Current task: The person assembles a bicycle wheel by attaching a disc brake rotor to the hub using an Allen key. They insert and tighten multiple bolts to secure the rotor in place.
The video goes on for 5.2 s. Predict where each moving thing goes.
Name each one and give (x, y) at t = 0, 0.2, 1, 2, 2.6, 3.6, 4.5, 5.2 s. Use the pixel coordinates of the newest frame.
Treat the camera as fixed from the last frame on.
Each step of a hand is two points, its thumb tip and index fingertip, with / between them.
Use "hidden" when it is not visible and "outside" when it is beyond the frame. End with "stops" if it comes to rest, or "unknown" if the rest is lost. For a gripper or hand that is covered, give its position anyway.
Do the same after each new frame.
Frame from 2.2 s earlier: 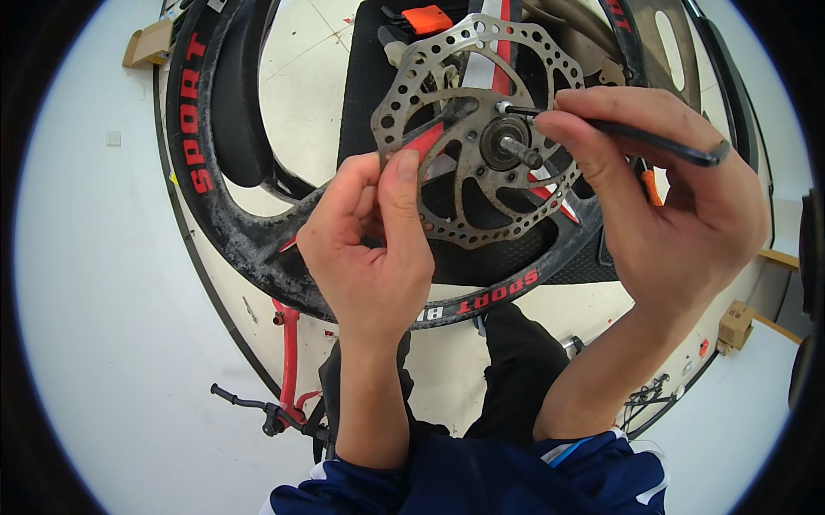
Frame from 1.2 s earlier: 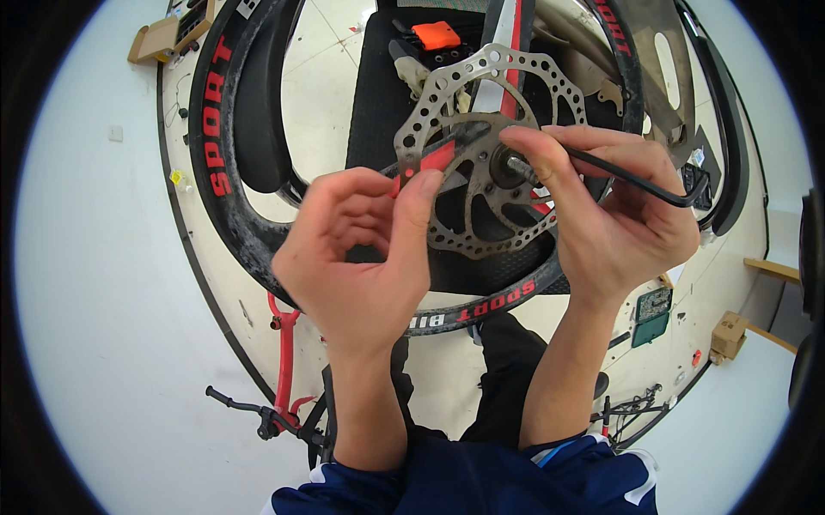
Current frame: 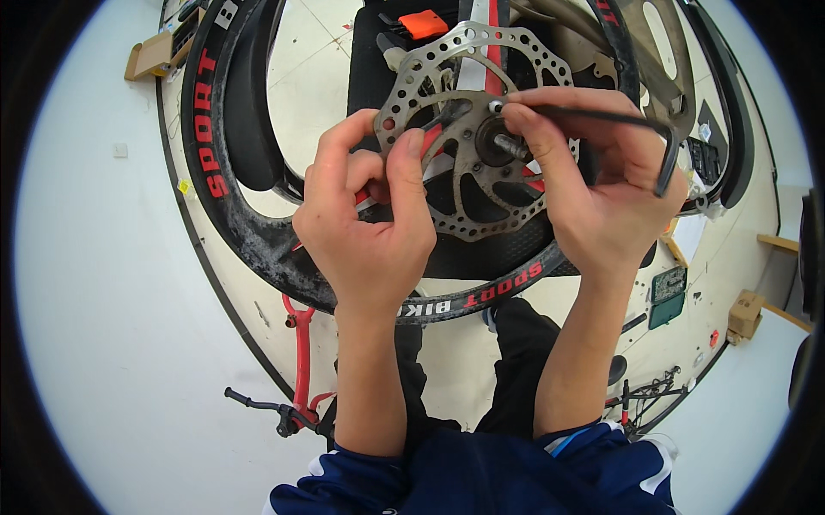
black Allen key: (606, 117) (597, 136) (595, 139) (594, 141) (586, 134) (597, 122) (597, 136) (595, 143)
left hand: (408, 143)/(378, 124) (407, 143)/(379, 124) (420, 138)/(377, 120) (411, 135)/(372, 113) (410, 125)/(385, 88) (410, 114)/(388, 80) (527, 144)/(541, 101) (526, 135)/(546, 98)
right hand: (529, 113)/(536, 91) (514, 112)/(528, 92) (497, 110)/(543, 127) (521, 122)/(535, 99) (491, 115)/(536, 128) (518, 110)/(525, 91) (499, 113)/(522, 102) (536, 132)/(534, 98)

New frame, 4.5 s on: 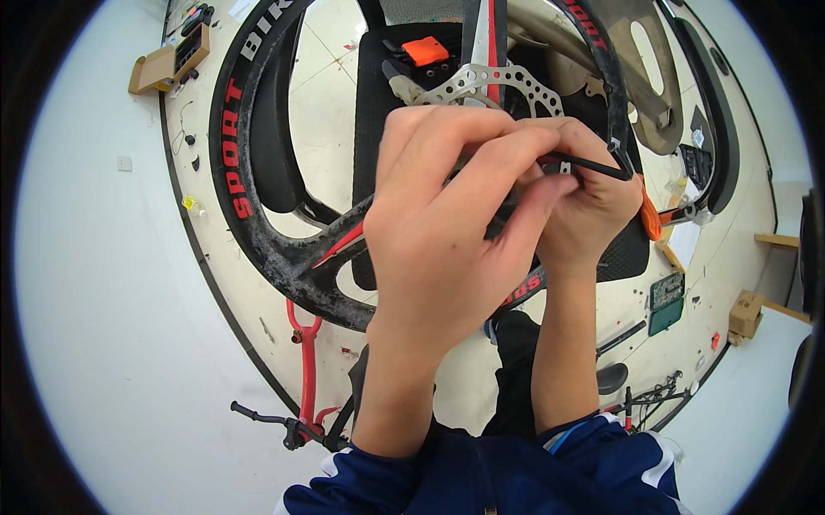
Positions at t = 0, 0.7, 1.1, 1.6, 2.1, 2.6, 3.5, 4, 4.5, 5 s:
black Allen key: (583, 162) (581, 168) (579, 159) (616, 131) (551, 195) (532, 142) (527, 160) (573, 166) (609, 172) (601, 166)
left hand: (522, 172)/(534, 137) (521, 164)/(537, 134) (520, 149)/(538, 132) (452, 151)/(455, 103) (519, 205)/(526, 167) (425, 129)/(425, 98) (432, 135)/(424, 99) (399, 142)/(381, 105) (462, 268)/(466, 241) (455, 254)/(465, 246)
right hand: (498, 143)/(518, 133) (530, 159)/(528, 130) (517, 153)/(515, 129) (573, 137)/(579, 117) (558, 207)/(552, 186) (546, 141)/(549, 132) (531, 173)/(529, 194) (716, 161)/(685, 170) (636, 169)/(605, 186) (605, 174)/(580, 203)

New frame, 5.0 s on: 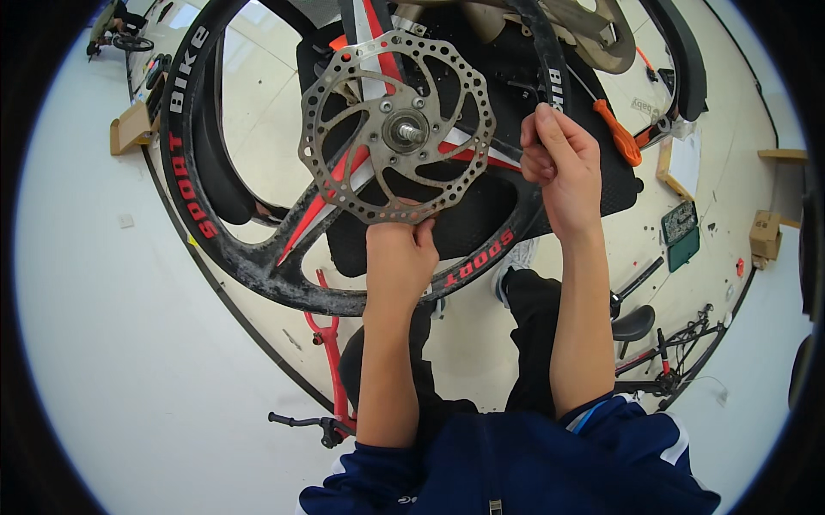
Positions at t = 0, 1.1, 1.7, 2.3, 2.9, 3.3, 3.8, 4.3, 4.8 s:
black Allen key: (538, 98) hidden (537, 4) (477, 116) (467, 157) (460, 152) (459, 130) (466, 122) (464, 133)
silver rotor bolt: hidden (378, 138) (384, 137) (402, 132) (395, 137) (390, 141) (384, 146) (388, 138) (390, 140)
left hand: (425, 225)/(433, 215) (378, 150)/(360, 131) (381, 149)/(360, 132) (400, 150)/(375, 129) (399, 158)/(391, 134) (390, 156)/(385, 129) (391, 154)/(379, 129) (389, 152)/(383, 123) (389, 154)/(385, 123)
right hand: (543, 105)/(527, 143) (527, 108)/(512, 144) (517, 49)/(485, 42) (438, 123)/(428, 102) (430, 162)/(439, 145) (422, 152)/(415, 126) (419, 138)/(430, 113) (420, 129)/(431, 104) (423, 139)/(432, 118)

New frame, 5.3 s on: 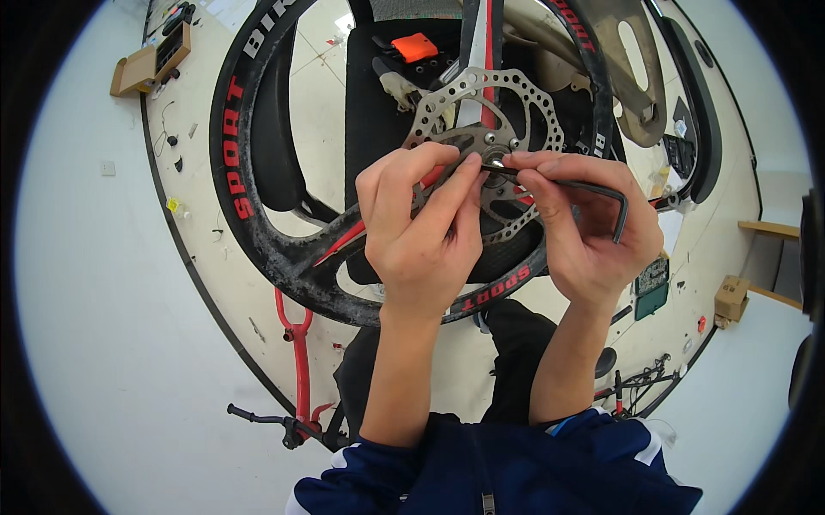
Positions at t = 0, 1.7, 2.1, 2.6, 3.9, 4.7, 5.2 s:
black Allen key: (570, 183) (565, 188) (566, 188) (563, 192) (563, 190) (669, 160) (509, 161)
left hand: (466, 176)/(475, 155) (467, 177)/(480, 149) (467, 177)/(479, 150) (467, 181)/(476, 158) (475, 180)/(488, 153) (439, 172)/(423, 126) (461, 174)/(423, 102)
right hand: (528, 175)/(546, 157) (522, 176)/(543, 158) (509, 179)/(528, 152) (499, 183)/(523, 150) (521, 183)/(525, 144) (609, 142)/(600, 96) (529, 167)/(515, 149)

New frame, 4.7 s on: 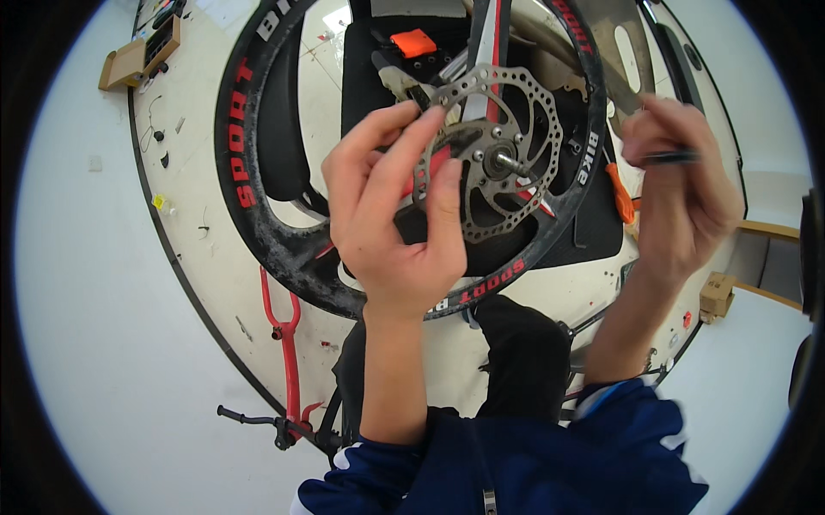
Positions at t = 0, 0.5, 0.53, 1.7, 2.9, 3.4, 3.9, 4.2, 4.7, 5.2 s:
black Allen key: (668, 158) (512, 156) (512, 156) (509, 157) (522, 142) (515, 139) (597, 79) (649, 170) (628, 175) (632, 178)
left hand: (448, 165)/(438, 119) (466, 167)/(433, 96) (465, 167)/(433, 96) (462, 161)/(434, 95) (465, 163)/(440, 92) (457, 164)/(432, 96) (455, 158)/(432, 91) (437, 157)/(403, 104) (456, 201)/(444, 187) (479, 204)/(473, 161)
right hand: (614, 140)/(608, 99) (530, 162)/(519, 145) (535, 162)/(519, 145) (528, 158)/(530, 144) (554, 123)/(542, 121) (545, 126)/(539, 120) (546, 88)/(542, 83) (638, 185)/(635, 174) (625, 185)/(620, 180) (630, 187)/(624, 181)

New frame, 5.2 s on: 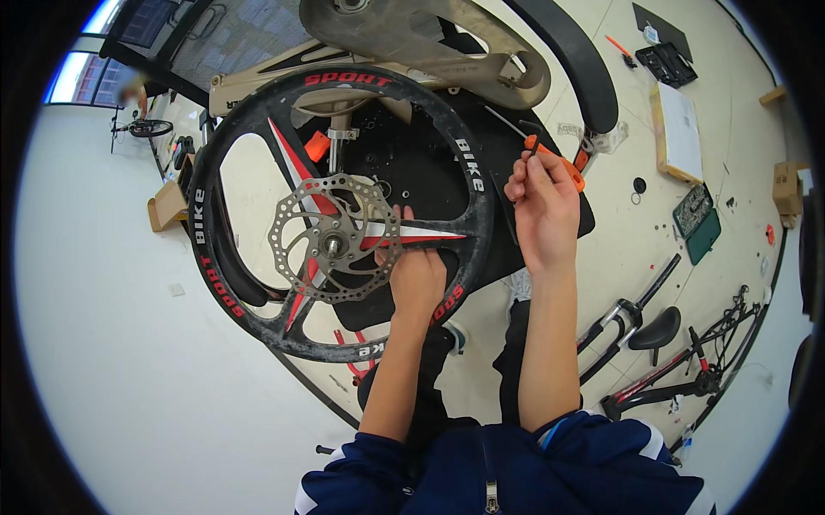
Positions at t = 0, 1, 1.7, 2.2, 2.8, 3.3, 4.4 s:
black Allen key: (534, 147) (488, 141) (466, 150) (468, 151) (476, 152) (460, 168) (440, 176)
silver rotor bolt: hidden hidden hidden hidden (322, 274) (327, 270) (366, 296)
left hand: (427, 241)/(404, 209) (393, 235)/(390, 229) (384, 226)/(374, 216) (421, 278)/(418, 271) (329, 279)/(312, 279) (325, 275)/(315, 271) (368, 302)/(358, 281)
right hand: (535, 159)/(526, 156) (495, 159)/(487, 160) (475, 163)/(468, 165) (478, 163)/(475, 166) (485, 161)/(482, 165) (466, 168)/(463, 171) (451, 189)/(451, 187)

